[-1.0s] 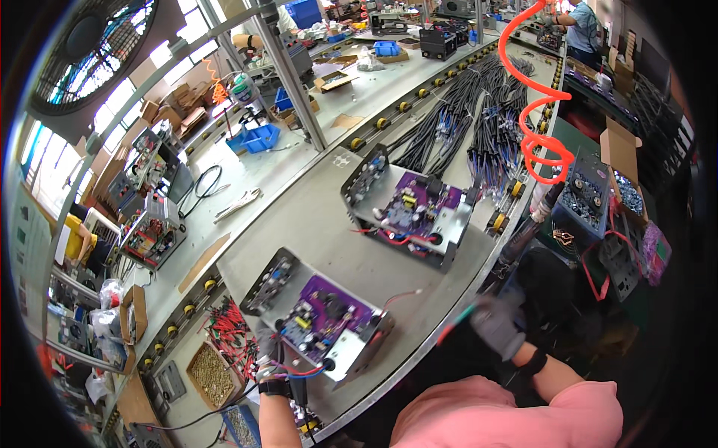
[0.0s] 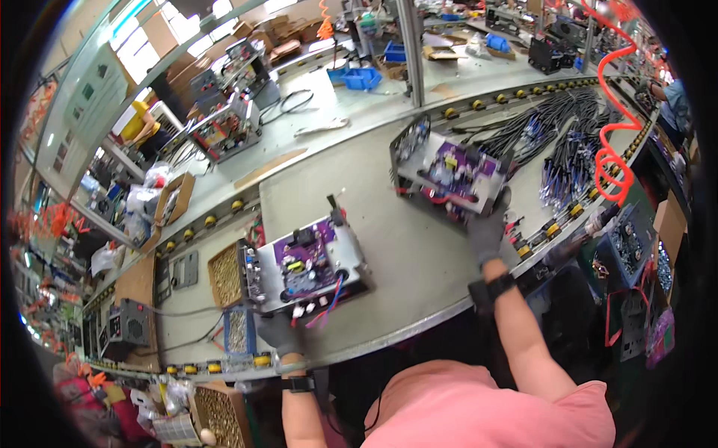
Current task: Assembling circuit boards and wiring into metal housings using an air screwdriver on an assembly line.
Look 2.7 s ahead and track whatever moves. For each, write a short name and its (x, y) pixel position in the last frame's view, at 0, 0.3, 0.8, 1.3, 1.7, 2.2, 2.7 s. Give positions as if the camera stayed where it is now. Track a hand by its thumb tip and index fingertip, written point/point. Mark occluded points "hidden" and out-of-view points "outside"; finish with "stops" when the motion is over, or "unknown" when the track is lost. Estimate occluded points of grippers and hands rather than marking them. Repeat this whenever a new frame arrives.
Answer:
metal housing with purple circuit board and red wires: (452, 172) (440, 191) (434, 205) stops
wire cutters with green and red handles: hidden hidden (517, 205) (427, 313) (423, 311) (340, 322) (344, 335)
left hand: (271, 297)/(266, 290) (276, 321)/(262, 325) (290, 348)/(271, 343) (311, 314)/(301, 310) (305, 329)/(303, 321) stops
right hand: (469, 213)/(508, 191) (475, 226)/(500, 196) (506, 219)/(511, 191) (424, 313)/(420, 296) (437, 326)/(428, 302) (346, 341)/(348, 319) (347, 348)/(344, 345)

